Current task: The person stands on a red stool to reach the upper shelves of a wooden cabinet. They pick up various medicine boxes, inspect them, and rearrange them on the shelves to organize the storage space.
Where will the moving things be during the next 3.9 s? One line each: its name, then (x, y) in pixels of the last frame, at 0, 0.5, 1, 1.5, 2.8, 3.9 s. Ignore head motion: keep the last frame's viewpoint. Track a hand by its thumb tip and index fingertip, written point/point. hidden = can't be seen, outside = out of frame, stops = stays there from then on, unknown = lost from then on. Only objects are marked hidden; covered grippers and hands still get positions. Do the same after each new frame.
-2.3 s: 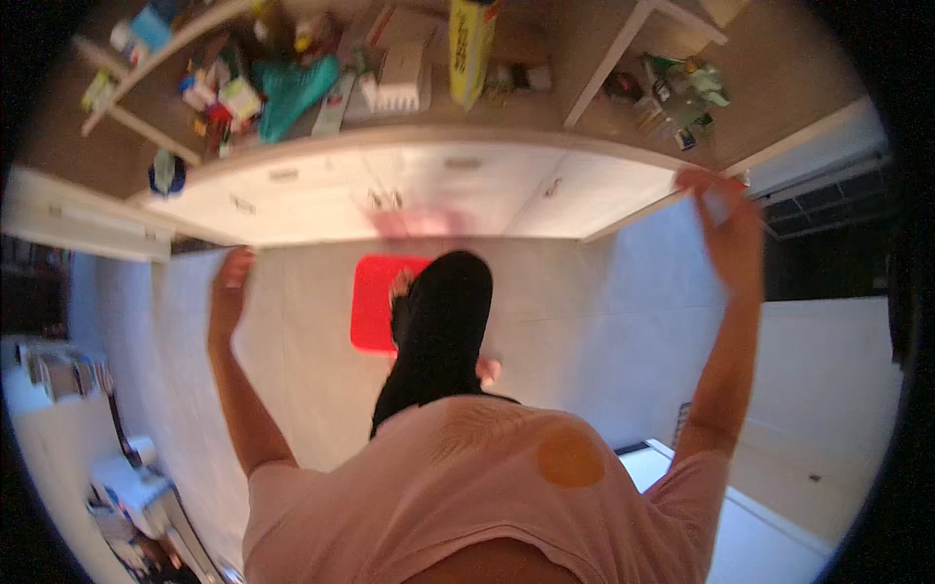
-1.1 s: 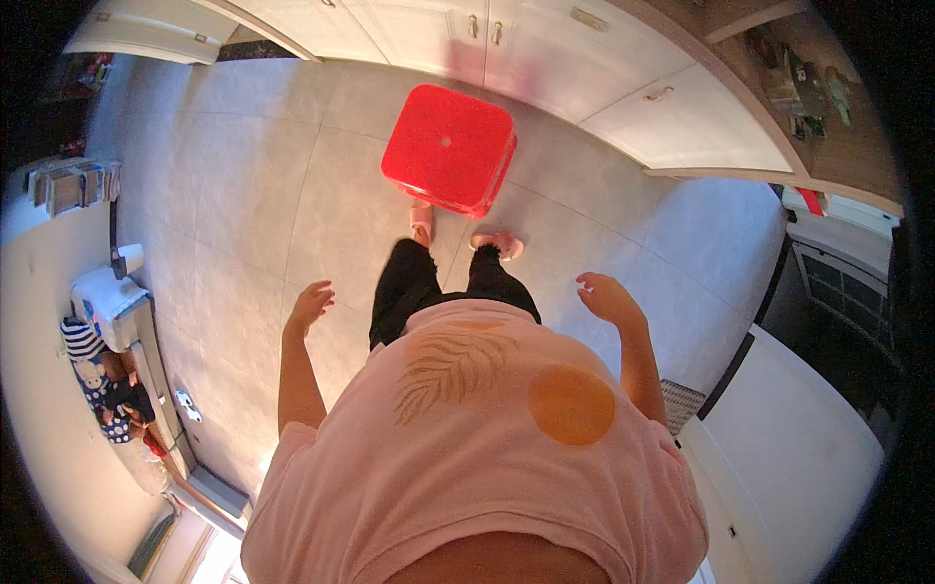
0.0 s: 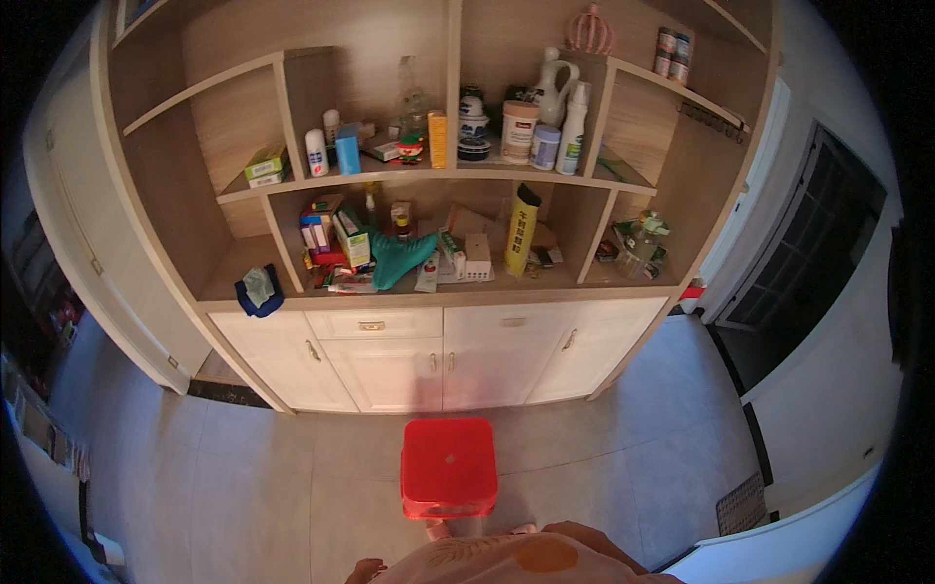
red plastic stool: (449, 467) (449, 467) (449, 467) (447, 461) (565, 531) (588, 557)
left hand: (377, 556)/(378, 557) (405, 561)/(402, 558) outside outside outside (420, 524)/(422, 519)
right hand: (540, 538)/(536, 532) (540, 500)/(536, 498) (492, 498)/(487, 499) (445, 478)/(455, 463) (552, 547)/(563, 539) (563, 547)/(563, 551)

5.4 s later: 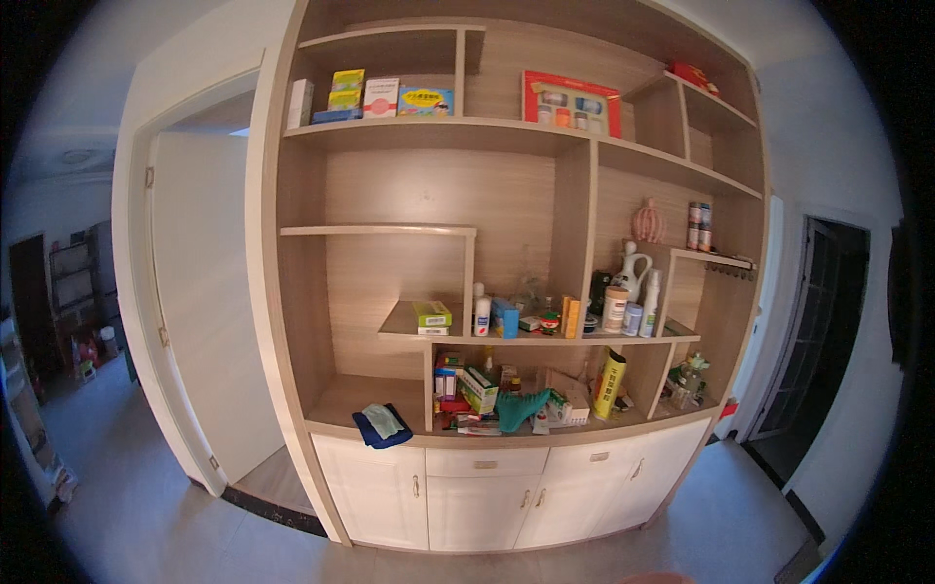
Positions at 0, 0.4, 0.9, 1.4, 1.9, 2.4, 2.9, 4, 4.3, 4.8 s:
right hand: (506, 563)/(511, 562) (514, 554)/(514, 551) (455, 350)/(447, 361) (305, 316)/(298, 321) (336, 289)/(329, 290) (331, 273)/(325, 271) (318, 261)/(310, 255) (403, 123)/(403, 119) (412, 93)/(424, 83) (427, 86)/(445, 74)

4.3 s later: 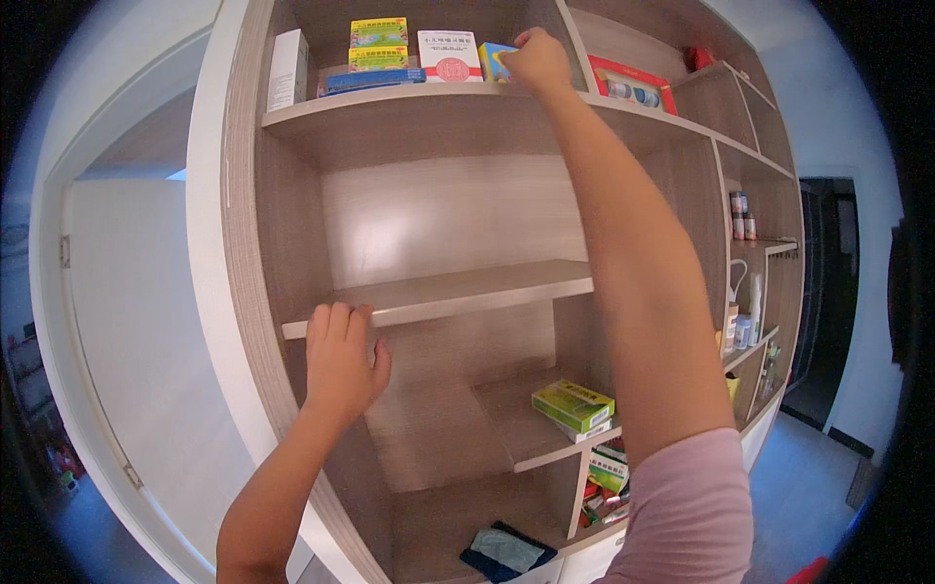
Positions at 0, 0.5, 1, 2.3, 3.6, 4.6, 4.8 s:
blue and yellow medicine box: (500, 63) (510, 60) (518, 46) (537, 411) (553, 399) stops
red and white medicine box: (450, 57) (450, 57) (450, 57) hidden (443, 55) (587, 308) (624, 336)
left hand: (374, 345)/(366, 309) (382, 347)/(370, 312) (382, 346)/(371, 314) (486, 458)/(492, 447) (367, 343)/(358, 314) (348, 328)/(346, 302) (359, 328)/(358, 303)
right hand: (509, 54)/(521, 42) (526, 47)/(550, 34) (510, 53)/(549, 29) (552, 448)/(564, 419) (432, 54)/(480, 25) (591, 318)/(616, 261) (614, 354)/(652, 305)

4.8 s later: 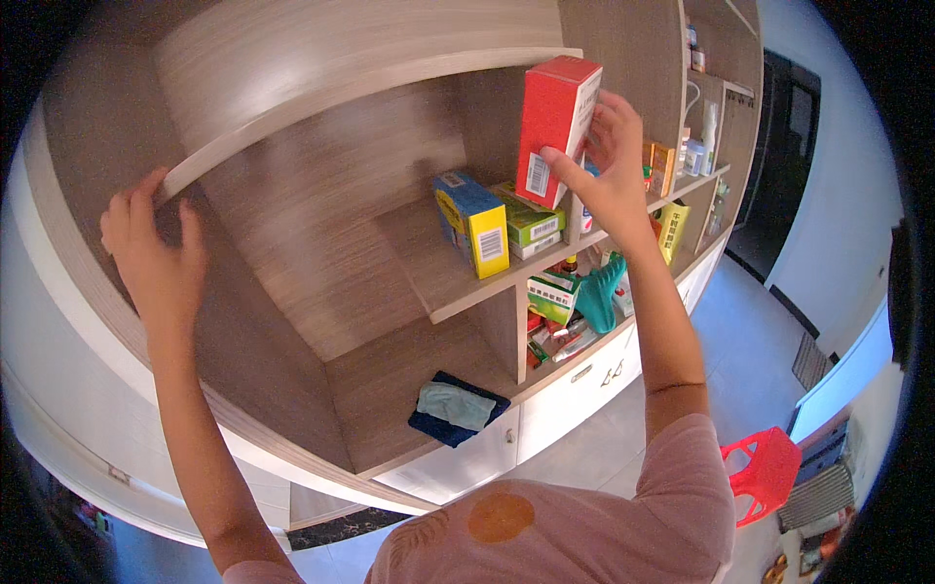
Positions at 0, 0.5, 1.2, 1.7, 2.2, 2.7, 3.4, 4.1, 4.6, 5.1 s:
red and white medicine box: (557, 133) (536, 156) (514, 168) stops
left hand: (176, 201)/(162, 169) (174, 210)/(155, 175) (491, 227)/(475, 185) (240, 203)/(228, 164) (187, 212)/(170, 172) (215, 197)/(190, 164) (221, 198)/(198, 162) (216, 201)/(190, 163) stops
right hand: (545, 157)/(594, 97) (516, 185)/(569, 147) (511, 193)/(541, 156) (521, 197)/(541, 164) outside unknown

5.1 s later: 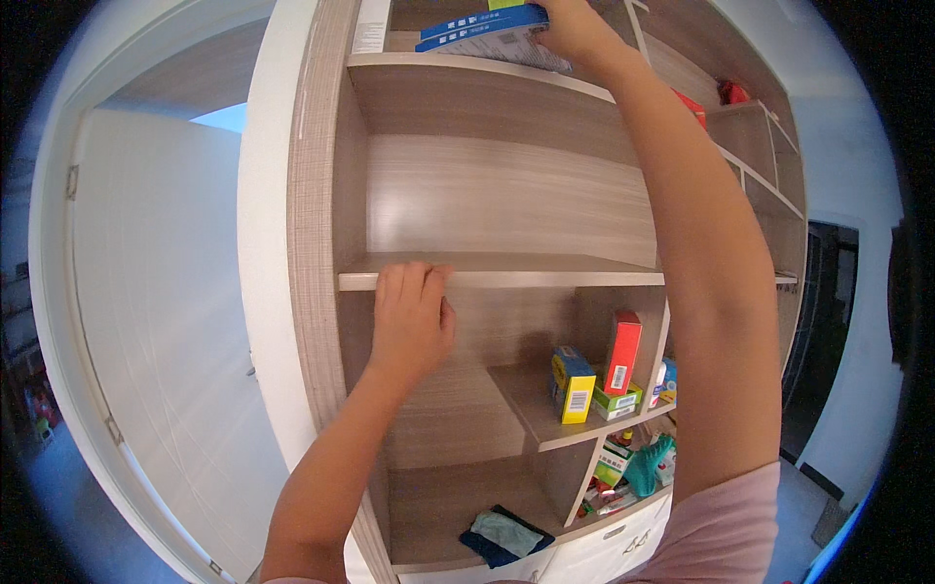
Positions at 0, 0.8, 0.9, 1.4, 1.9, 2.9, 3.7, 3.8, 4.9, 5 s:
stack of flat blue and white boxes: (486, 34) (672, 123) (692, 157) (607, 436) (523, 525) (519, 518) (436, 484) stops
stack of yellow-green medicine boxes: (505, 4) (599, 123) (614, 149) (677, 311) (569, 445) (423, 491) (383, 527) (409, 518) (490, 506) (488, 506)
left hand: (441, 303)/(445, 271) (430, 309)/(438, 271) (432, 289)/(429, 255) (562, 244)/(545, 212) (564, 475)/(529, 401) (419, 517)/(395, 480) (388, 570)/(354, 509) (389, 558)/(365, 498) (490, 537)/(449, 500) (489, 539)/(448, 502)
right hand: (544, 33)/(538, 18) (741, 98)/(735, 49) (765, 140)/(763, 82) (693, 445)/(702, 403) (590, 531)/(582, 513) (551, 532)/(547, 511) (429, 522)/(410, 509) (465, 506)/(427, 512) (503, 516)/(488, 489) (509, 525)/(495, 488)

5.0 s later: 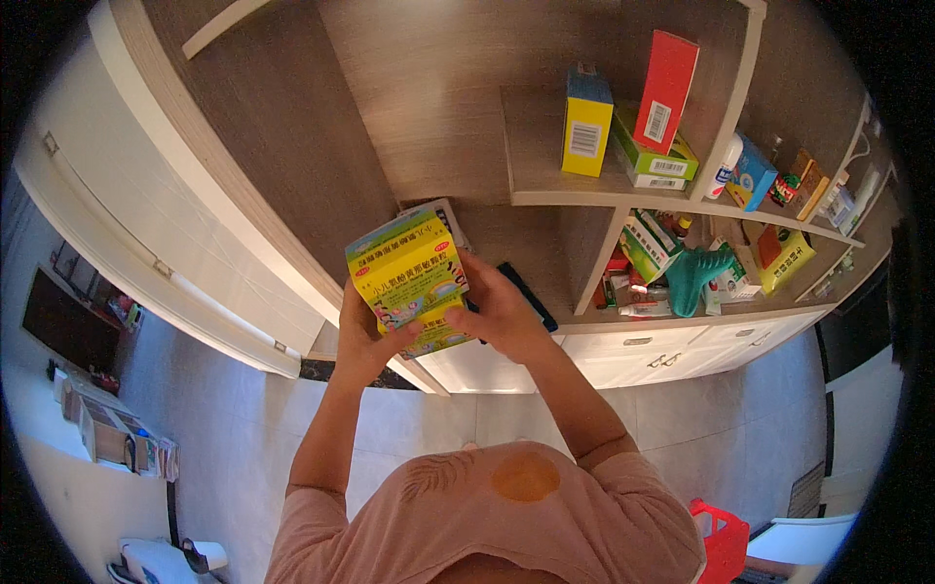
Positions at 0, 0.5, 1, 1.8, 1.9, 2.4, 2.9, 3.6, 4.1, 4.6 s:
stack of yellow-green medicine boxes: (411, 282) (421, 291) (464, 105) (544, 79) stops
left hand: (419, 325)/(383, 267) (420, 338)/(399, 284) (458, 131)/(430, 95) (482, 105)/(477, 82) (417, 89)/(423, 63) (279, 21)/outside (298, 13)/outside (309, 18)/outside (311, 34)/outside (545, 220)/(510, 147)
right hand: (445, 312)/(448, 253) (464, 315)/(464, 261) (561, 327)/(555, 305) (667, 344)/(662, 331) (713, 294)/(710, 282) unknown

